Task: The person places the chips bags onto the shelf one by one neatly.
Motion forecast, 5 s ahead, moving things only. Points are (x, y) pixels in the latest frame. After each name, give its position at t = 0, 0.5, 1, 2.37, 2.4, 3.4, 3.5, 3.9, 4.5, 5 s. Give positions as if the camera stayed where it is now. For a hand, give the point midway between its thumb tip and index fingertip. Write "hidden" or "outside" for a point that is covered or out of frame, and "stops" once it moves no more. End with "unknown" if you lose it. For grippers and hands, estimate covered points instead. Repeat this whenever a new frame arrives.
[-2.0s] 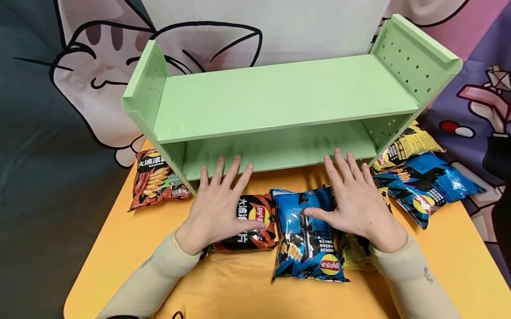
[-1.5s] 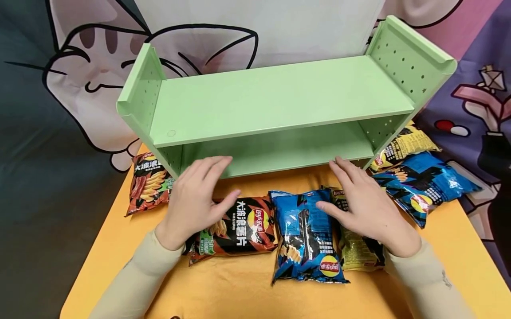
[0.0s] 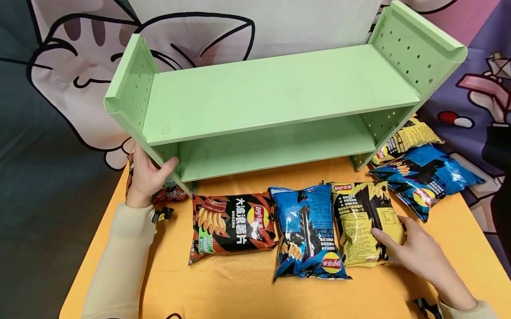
yellow and black chips bag: (366, 223) (367, 224) (372, 221) (359, 213) (357, 212) (349, 207) (349, 209) (351, 209) (350, 214) (352, 215)
right hand: (392, 221) (393, 220) (395, 220) (360, 224) (357, 225) (357, 222) (370, 215) (377, 208) (369, 209) (372, 206)

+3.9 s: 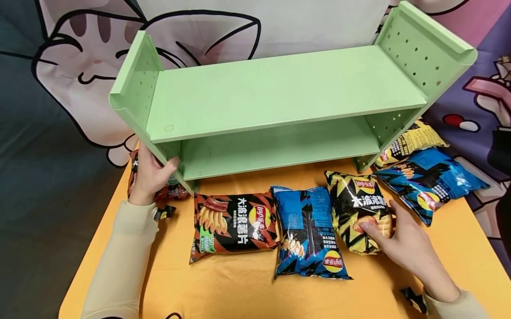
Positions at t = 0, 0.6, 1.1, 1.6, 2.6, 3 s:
yellow and black chips bag: (359, 212) (356, 213) (358, 211) (389, 195) (399, 82) (374, 51)
right hand: (381, 210) (372, 211) (376, 208) (412, 197) (431, 70) (400, 31)

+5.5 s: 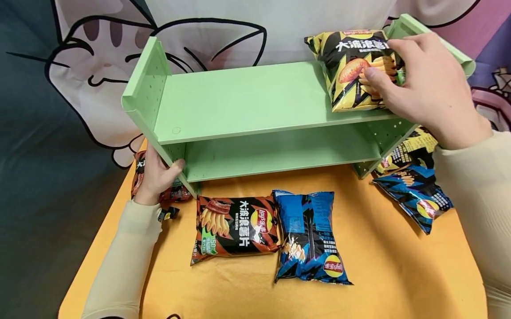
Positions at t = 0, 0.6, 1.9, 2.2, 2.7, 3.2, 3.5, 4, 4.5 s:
blue chips bag: (308, 237) (308, 237) (305, 238) (307, 237) (311, 235) (316, 231) (332, 226) (337, 218) (341, 212)
right hand: (383, 55) (372, 151) (312, 243) (315, 241) (319, 237) (327, 229) (346, 211) unknown

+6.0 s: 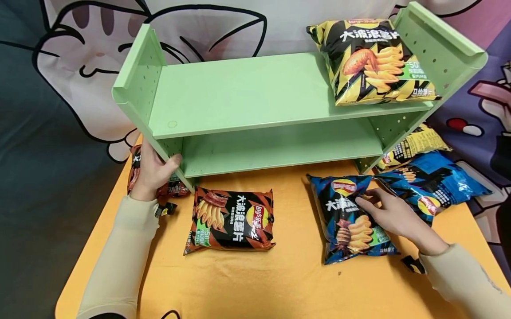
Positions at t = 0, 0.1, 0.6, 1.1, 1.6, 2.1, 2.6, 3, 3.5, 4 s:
blue chips bag: (350, 218) (351, 219) (348, 218) (345, 216) (344, 215) (344, 215) (346, 217) (346, 214) (335, 207) hidden
right hand: (362, 197) (364, 198) (366, 211) (365, 209) (364, 207) (362, 217) (368, 222) (369, 224) (367, 229) unknown

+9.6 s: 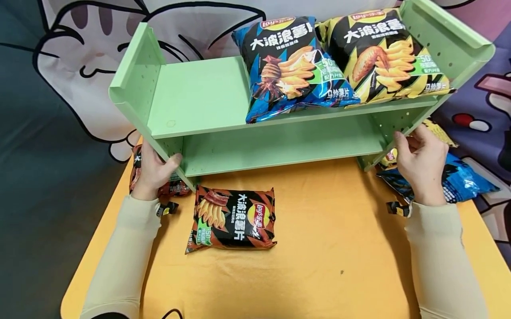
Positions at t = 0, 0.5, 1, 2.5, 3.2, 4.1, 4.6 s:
left hand: (171, 136) (167, 143) (195, 190) (239, 209) (238, 211) (238, 217) (236, 215)

